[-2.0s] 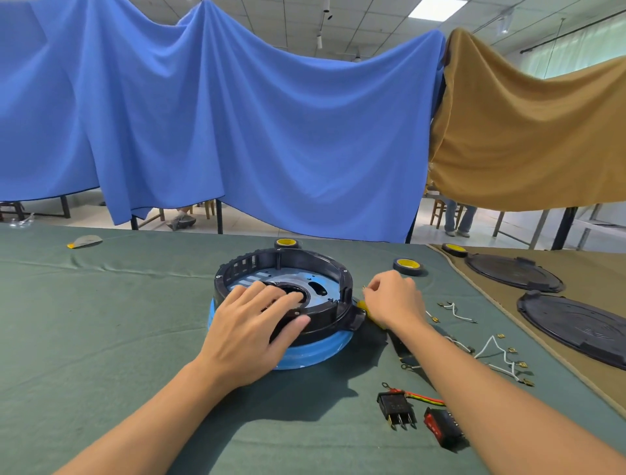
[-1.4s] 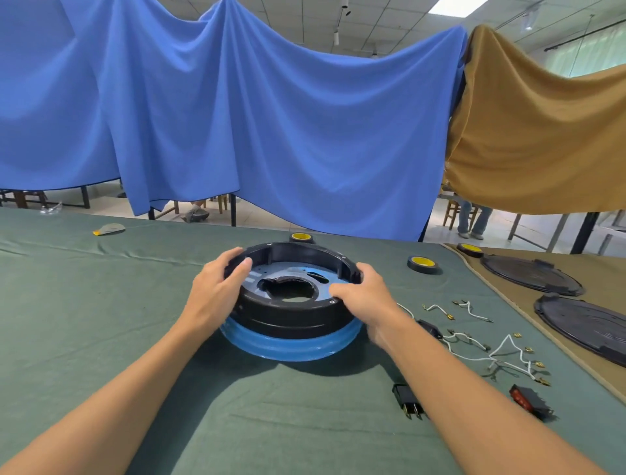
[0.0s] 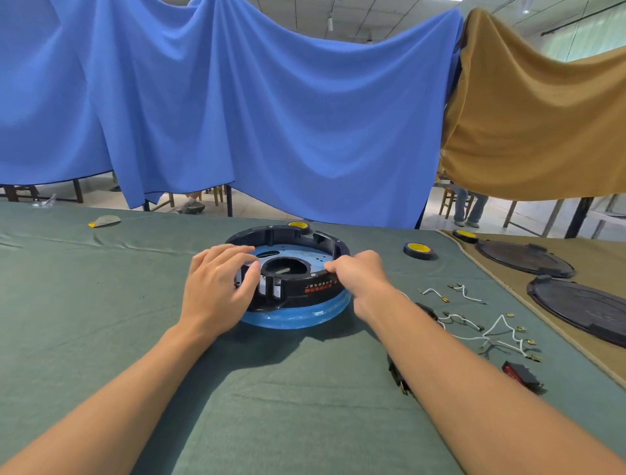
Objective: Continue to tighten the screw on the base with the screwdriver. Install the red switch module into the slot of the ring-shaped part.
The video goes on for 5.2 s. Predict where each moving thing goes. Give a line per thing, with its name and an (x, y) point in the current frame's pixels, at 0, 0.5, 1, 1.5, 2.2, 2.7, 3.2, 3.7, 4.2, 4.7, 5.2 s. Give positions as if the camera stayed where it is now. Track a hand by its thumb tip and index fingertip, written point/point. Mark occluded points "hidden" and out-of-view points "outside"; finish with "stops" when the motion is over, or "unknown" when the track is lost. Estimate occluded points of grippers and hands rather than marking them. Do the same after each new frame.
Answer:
red rocker switch module: (452, 395) (452, 395) (452, 395) (452, 395) (451, 383) (397, 328) (378, 308) (375, 302) (390, 313) (383, 301) (371, 290)
left hand: (255, 262)/(257, 266) (284, 276)/(279, 278) (315, 290)/(306, 283) (333, 292)/(326, 279) (334, 295)/(329, 275) (404, 345)/(391, 305) (384, 326)/(369, 284) (387, 314)/(364, 289) (386, 321)/(380, 304) (370, 312)/(369, 311) (323, 272)/(317, 263)
right hand: (324, 265)/(334, 266) (319, 258)/(330, 259) (353, 277)/(351, 271) (423, 387)/(429, 369) (433, 376)/(422, 365) (396, 325)/(393, 292) (401, 321)/(385, 285) (394, 327)/(379, 297) (406, 319)/(389, 304) (368, 315)/(370, 299) (366, 301)/(368, 287)

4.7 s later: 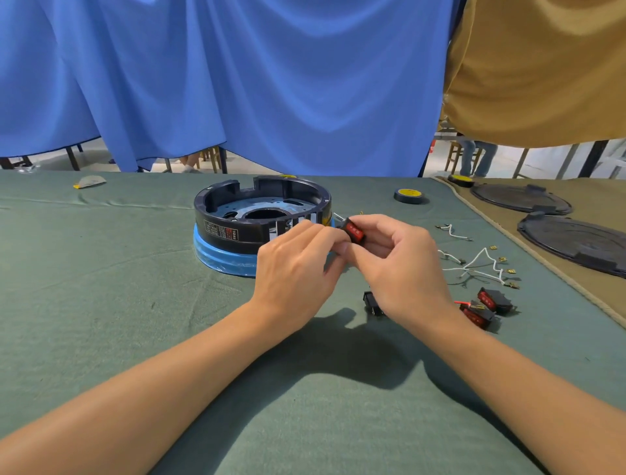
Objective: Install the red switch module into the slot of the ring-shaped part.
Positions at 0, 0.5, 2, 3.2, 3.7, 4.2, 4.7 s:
red rocker switch module: (353, 231) (344, 223) (309, 233) (304, 234) (303, 234) (303, 234) (310, 231)
left hand: (338, 241)/(339, 242) (295, 208)/(289, 200) (291, 199)/(291, 211) (302, 213)/(291, 236) (304, 218)/(301, 229) (305, 220)/(303, 229) (313, 208)/(307, 219)
right hand: (337, 245)/(339, 228) (338, 234)/(340, 220) (306, 243)/(303, 218) (304, 241)/(299, 221) (311, 241)/(306, 237) (312, 237)/(303, 237) (324, 230)/(325, 232)

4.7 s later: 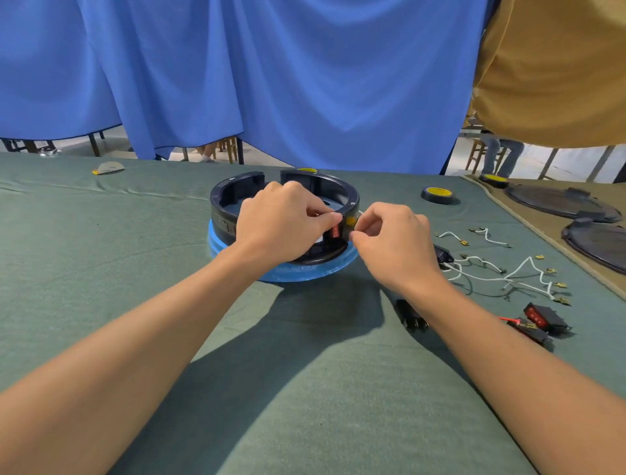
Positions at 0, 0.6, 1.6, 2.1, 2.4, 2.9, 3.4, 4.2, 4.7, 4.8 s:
red rocker switch module: (544, 318) (544, 318) (542, 311) (415, 260) (392, 247) (379, 237) (379, 240) (374, 213) (364, 231) (361, 233)
left hand: (341, 206)/(334, 217) (338, 220)/(325, 218) (345, 247)/(340, 217) (418, 273)/(391, 229) (392, 259)/(375, 230) (378, 243)/(359, 227) (313, 224)/(301, 215) (309, 223)/(307, 219) (322, 219)/(310, 218) (330, 215)/(315, 218)
right hand: (352, 229)/(352, 232) (428, 272)/(433, 276) (509, 299)/(508, 289) (407, 239)/(408, 232) (392, 242)/(395, 221) (364, 246)/(383, 220) (372, 240)/(370, 228) (366, 210)/(376, 203) (359, 236)/(363, 220) (356, 237)/(359, 220)

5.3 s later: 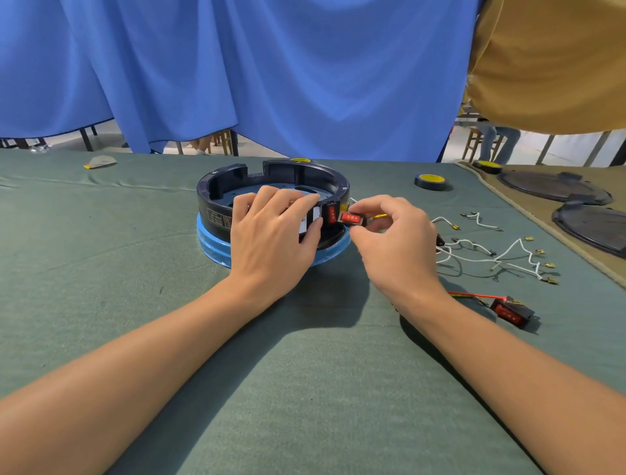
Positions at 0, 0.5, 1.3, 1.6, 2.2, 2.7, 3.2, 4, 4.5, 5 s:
red rocker switch module: (351, 218) (344, 212) (341, 206) (329, 199) (333, 209) (342, 212) (331, 217) (325, 213) (319, 219) (323, 225)
left hand: (317, 215)/(311, 198) (339, 217)/(324, 211) (330, 210)/(322, 200) (307, 199)/(310, 199) (302, 206)/(316, 198) (321, 223)/(326, 204) (300, 209)/(297, 197) (300, 204)/(303, 207) (314, 199)/(309, 198) (324, 203)/(308, 198)
right hand: (354, 226)/(345, 209) (358, 216)/(346, 183) (352, 212)/(342, 178) (331, 212)/(341, 182) (320, 221)/(336, 182) (316, 217)/(345, 209) (320, 220)/(341, 244) (314, 215)/(335, 231) (309, 210)/(321, 236) (325, 225)/(317, 233)

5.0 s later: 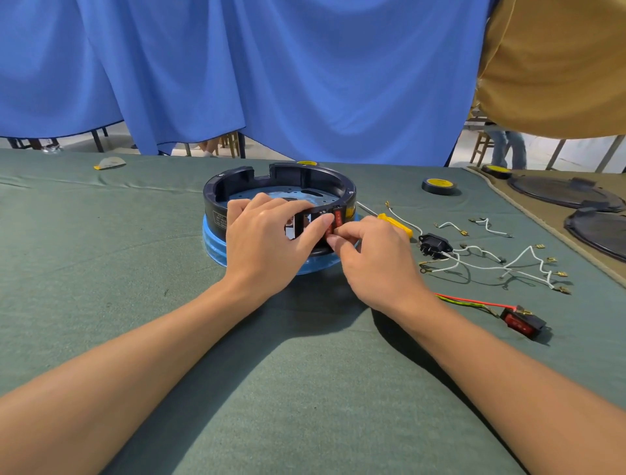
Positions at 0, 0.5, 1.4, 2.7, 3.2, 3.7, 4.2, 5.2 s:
left hand: (330, 207)/(314, 202) (330, 205)/(313, 201) (311, 207)/(314, 203) (310, 205)/(313, 203) (309, 205)/(312, 202) (327, 204)/(315, 201) (322, 196)/(319, 203) (326, 218)/(309, 209)
right hand: (331, 229)/(323, 237) (328, 233)/(324, 235) (337, 221)/(333, 211) (323, 222)/(320, 208) (321, 225)/(320, 210) (357, 213)/(342, 203) (342, 247)/(328, 242) (337, 246)/(328, 242)

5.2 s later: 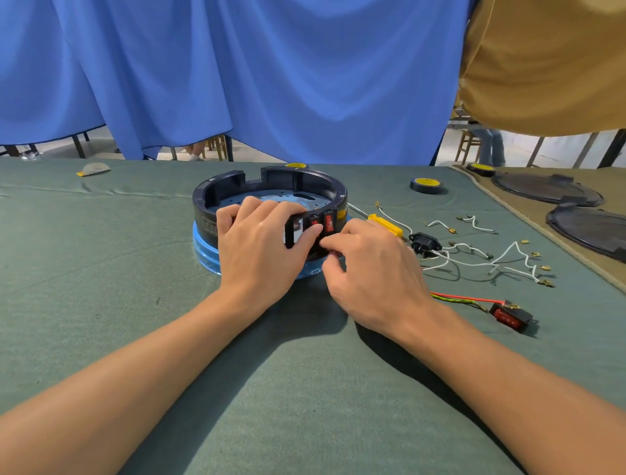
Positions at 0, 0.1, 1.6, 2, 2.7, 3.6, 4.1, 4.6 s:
black and blue ring-shaped base: (270, 221) (270, 221) (295, 230) (292, 228) (284, 230) stops
red rocker switch module: (316, 225) (314, 223) (351, 227) stops
red rocker switch module: (511, 316) (511, 316) (543, 266) (443, 248) (352, 217) (341, 236) (350, 242) (348, 242)
left hand: (318, 221)/(300, 213) (318, 223)/(300, 213) (357, 231)/(331, 225) (340, 232)/(324, 217) (316, 226)/(305, 223) (324, 225)/(324, 219) (328, 234)/(333, 230) (321, 229)/(314, 215)
right hand: (330, 249)/(321, 245) (347, 237)/(339, 240) (523, 283)/(517, 261) (430, 263)/(434, 239) (355, 217)/(351, 202) (338, 249)/(333, 239) (350, 245)/(345, 235) (343, 234)/(354, 244)

